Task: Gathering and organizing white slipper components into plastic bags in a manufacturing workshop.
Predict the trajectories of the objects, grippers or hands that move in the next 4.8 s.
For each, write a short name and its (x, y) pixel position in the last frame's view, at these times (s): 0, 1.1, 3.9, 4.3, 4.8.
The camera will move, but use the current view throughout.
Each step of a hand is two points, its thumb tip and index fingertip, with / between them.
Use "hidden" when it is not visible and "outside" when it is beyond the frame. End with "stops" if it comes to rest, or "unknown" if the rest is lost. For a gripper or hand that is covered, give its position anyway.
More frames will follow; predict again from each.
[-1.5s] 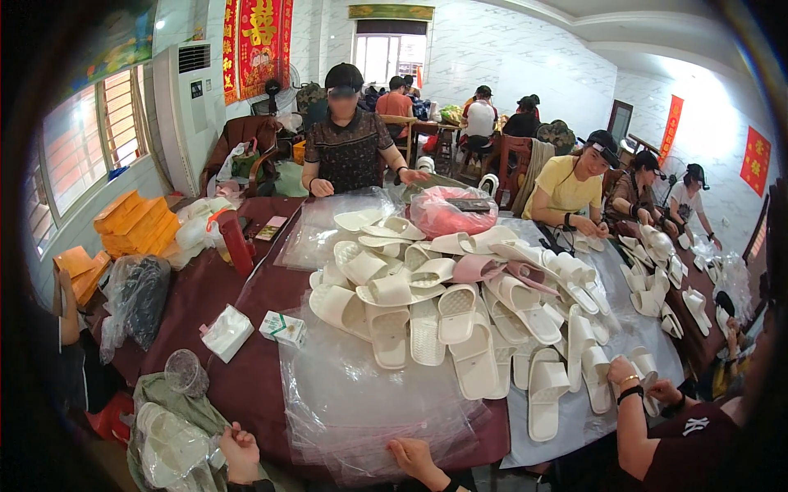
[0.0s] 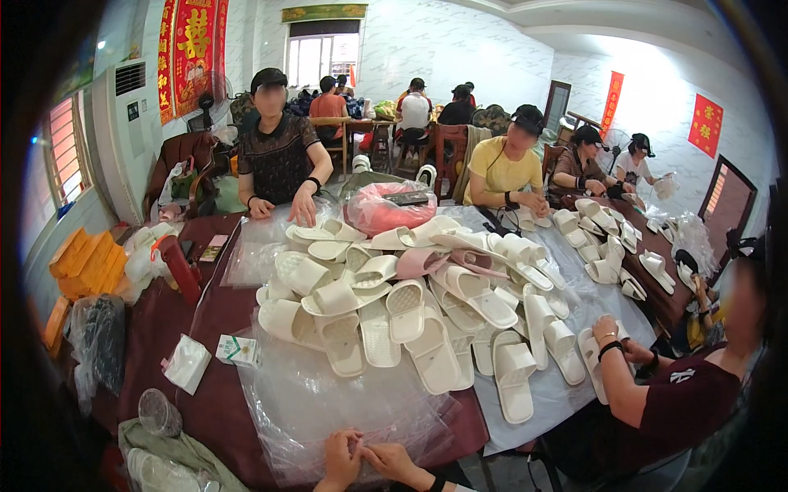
white slide slipper: (342, 341) (342, 341) (370, 407) (362, 414) (353, 417)
white slide slipper: (433, 352) (433, 352) (425, 357) (421, 370) (397, 375)
clear plastic bag: (335, 408) (336, 412) (298, 415) stops
left hand: (362, 444)/(354, 436) (364, 443)/(360, 440) (383, 443)/(364, 419) (344, 435)/(346, 428) (334, 437)/(340, 430)
right hand: (364, 452)/(366, 452) (370, 458)/(374, 452) (460, 422)/(478, 401) (452, 421)/(452, 390) (421, 425)/(425, 398)

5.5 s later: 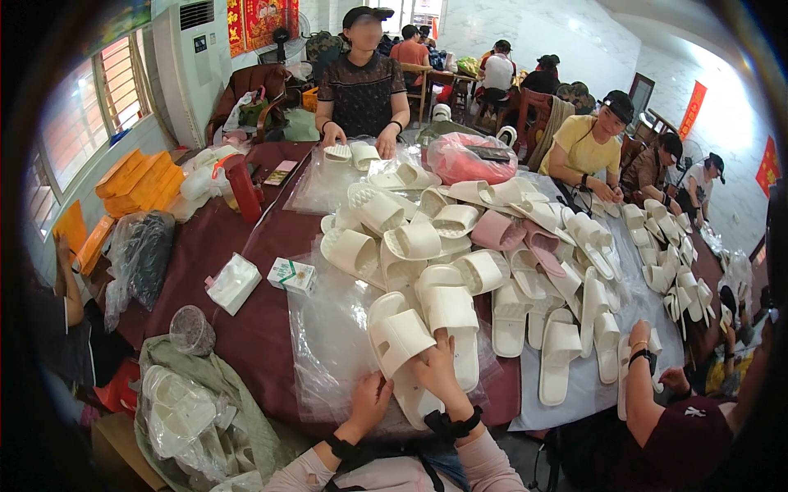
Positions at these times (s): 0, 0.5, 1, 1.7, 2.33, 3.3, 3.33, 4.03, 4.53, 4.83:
white slide slipper: (405, 354) (462, 366) (396, 370) (417, 325) (377, 334) (438, 387) (443, 398) (426, 426) (426, 452) (422, 431)
white slide slipper: (451, 325) (477, 338) (379, 324) (390, 295) (418, 327) (397, 341) (398, 354) (450, 392) (432, 402) (450, 386)
clear plastic bag: (347, 347) (347, 347) (347, 347) (347, 347) (347, 347) (347, 347) (347, 347) (347, 347) (347, 347) (382, 344)
left hand: (389, 382)/(388, 375) (415, 409)/(413, 399) (405, 403)/(406, 378) (406, 410)/(409, 393) (386, 390)/(379, 364) (348, 378)/(354, 360) (346, 375)/(352, 357) (362, 384)/(377, 350) (356, 382)/(370, 357) (359, 384)/(372, 358)
right hand: (413, 360)/(412, 340) (460, 389)/(464, 361) (405, 373)/(398, 344) (416, 321)/(414, 304) (395, 331)/(386, 314) (436, 391)/(437, 361) (439, 405)/(439, 373) (442, 425)/(440, 405) (440, 445)/(434, 430) (440, 433)/(441, 415)

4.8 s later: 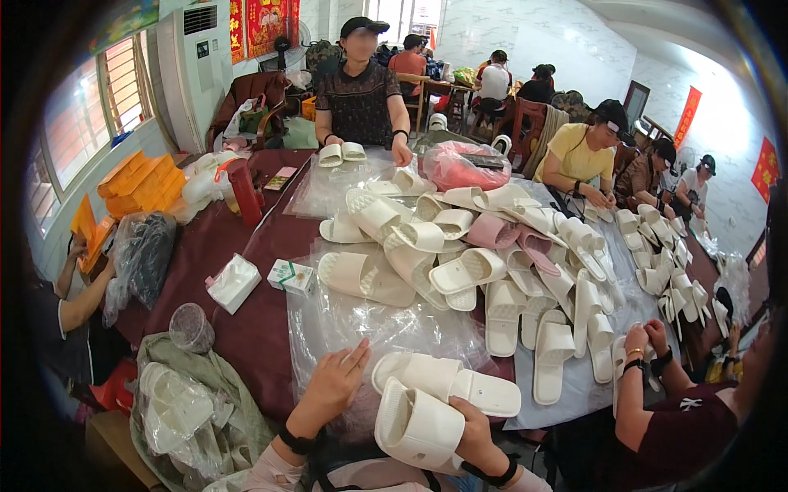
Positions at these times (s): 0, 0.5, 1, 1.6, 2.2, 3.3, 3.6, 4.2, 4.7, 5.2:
white slide slipper: (419, 427) (445, 428) (410, 414) (401, 389) (390, 392) (395, 381) (392, 379) (381, 373) (370, 376) (383, 376)
white slide slipper: (446, 383) (459, 383) (452, 381) (447, 371) (434, 369) (443, 367) (442, 364) (436, 366) (424, 369) (460, 350)
clear plastic bag: (379, 338) (377, 340) (381, 336) (382, 337) (385, 334) (400, 323) (394, 325) (398, 329) (393, 338) (429, 312)
left hand: (356, 381)/(369, 355) (357, 385)/(349, 345) (352, 376)/(363, 346) (362, 368)/(359, 347) (359, 361)/(355, 342) (362, 374)/(324, 353) (365, 375)/(357, 361) (372, 381)/(357, 361) (360, 377)/(345, 369) (369, 396)/(346, 368)
right hand: (436, 430)/(437, 412) (454, 420)/(460, 400) (429, 416)/(433, 401) (424, 399)/(420, 385) (413, 405)/(411, 393) (403, 391)/(406, 372) (399, 390)/(406, 372) (392, 389)/(398, 372) (388, 398)/(393, 373) (405, 411)/(414, 386)

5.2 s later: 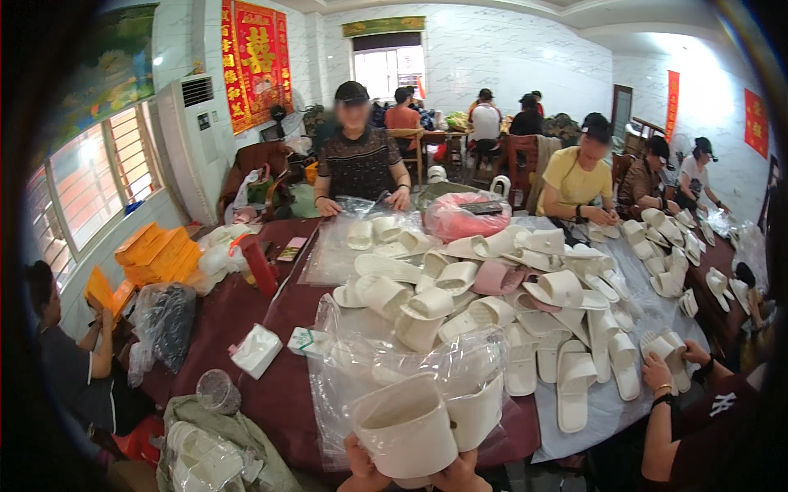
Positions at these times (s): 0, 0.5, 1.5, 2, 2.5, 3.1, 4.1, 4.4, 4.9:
white slide slipper: (401, 428) (403, 404) (416, 403) (400, 394) (391, 387) (397, 393) (414, 415) (402, 419) (407, 405)
white slide slipper: (473, 396) (458, 408) (466, 409) (450, 404) (448, 374) (460, 379) (464, 408) (453, 406) (461, 398)
clear plastic bag: (406, 375) (428, 362) (434, 366) (420, 351) (403, 353) (408, 359) (410, 370) (407, 367) (414, 365)
left hand: (390, 447)/(366, 424) (396, 423)/(380, 405) (390, 427)/(387, 414) (378, 418)/(391, 424) (384, 420)/(390, 418) (391, 430)/(398, 431) (412, 435)/(414, 433) (378, 425)/(391, 412) (398, 426)/(373, 400)
right hand: (426, 458)/(431, 434) (412, 425)/(425, 410) (415, 417)/(432, 399) (405, 422)/(420, 397) (415, 415)/(420, 396) (417, 424)/(421, 406) (430, 425)/(440, 410) (414, 432)/(427, 412) (414, 425)/(434, 406)

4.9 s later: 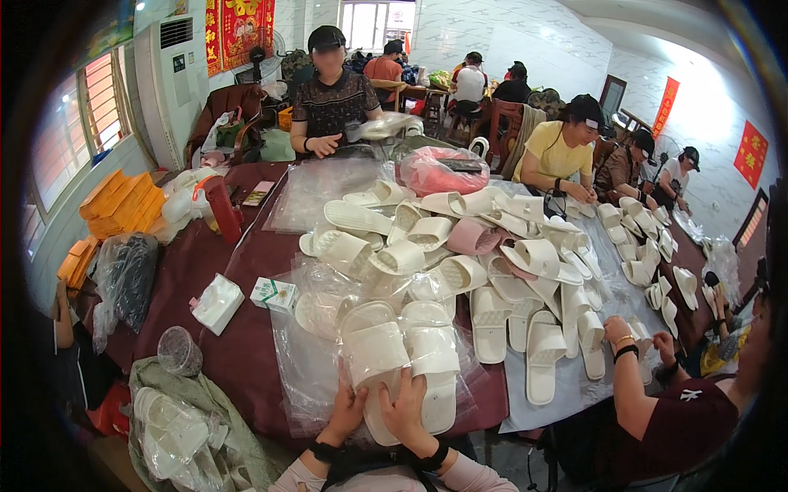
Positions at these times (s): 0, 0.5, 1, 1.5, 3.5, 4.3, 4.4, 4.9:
white slide slipper: (376, 365) (395, 345) (366, 341) (354, 329) (351, 333) (354, 337) (354, 337) (348, 335)
white slide slipper: (432, 360) (451, 351) (417, 342) (405, 331) (401, 361) (409, 355) (410, 355) (402, 343)
clear plastic bag: (384, 322) (407, 327) (379, 309) (372, 299) (369, 319) (374, 323) (375, 323) (369, 326)
left hand: (366, 387)/(340, 359) (386, 404)/(359, 364) (366, 391)/(357, 371) (378, 393)/(363, 369) (386, 403)/(376, 384) (409, 431)/(393, 382) (411, 432)/(396, 383) (402, 421)/(383, 384)
right hand: (382, 387)/(404, 367) (395, 383)/(419, 361) (377, 372)/(394, 340) (364, 375)/(377, 342) (417, 369)/(431, 346) (430, 360)/(438, 361) (430, 359)/(439, 362) (426, 360)/(433, 367)

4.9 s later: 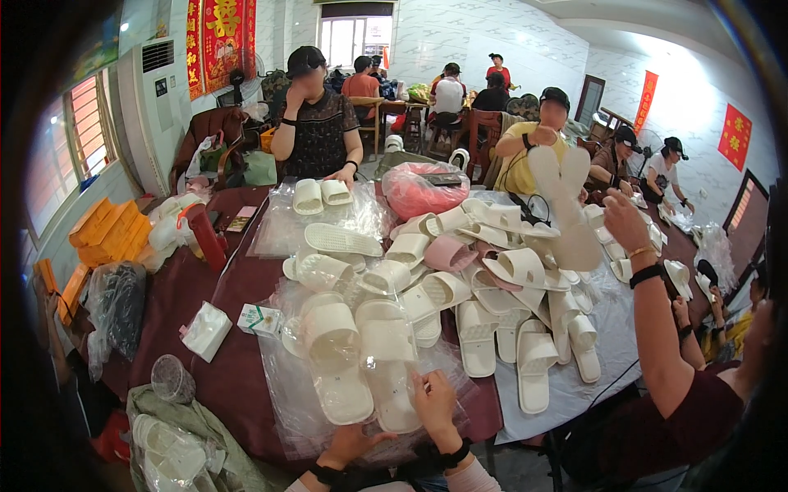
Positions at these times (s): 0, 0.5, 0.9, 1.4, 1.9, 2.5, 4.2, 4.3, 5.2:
white slide slipper: (335, 357) (325, 343) (324, 344) (326, 343) (327, 349) (329, 354) (319, 352) stops
white slide slipper: (389, 362) (376, 343) (377, 341) (378, 337) (377, 332) (378, 339) (367, 335) stops
left hand: (395, 438)/(374, 403) (362, 411)/(360, 409) (360, 413)/(358, 414) (360, 411)/(358, 411) (366, 419)/(362, 417) (372, 429)/(371, 416) (361, 419)/(358, 424) (361, 420)/(358, 425) (357, 418)/(355, 420)
right hand: (414, 377)/(421, 383) (408, 395)/(415, 402) (369, 430)/(367, 419) (377, 413)/(375, 387) (384, 396)/(379, 376) (351, 416)/(353, 400) (369, 414)/(372, 407) stops

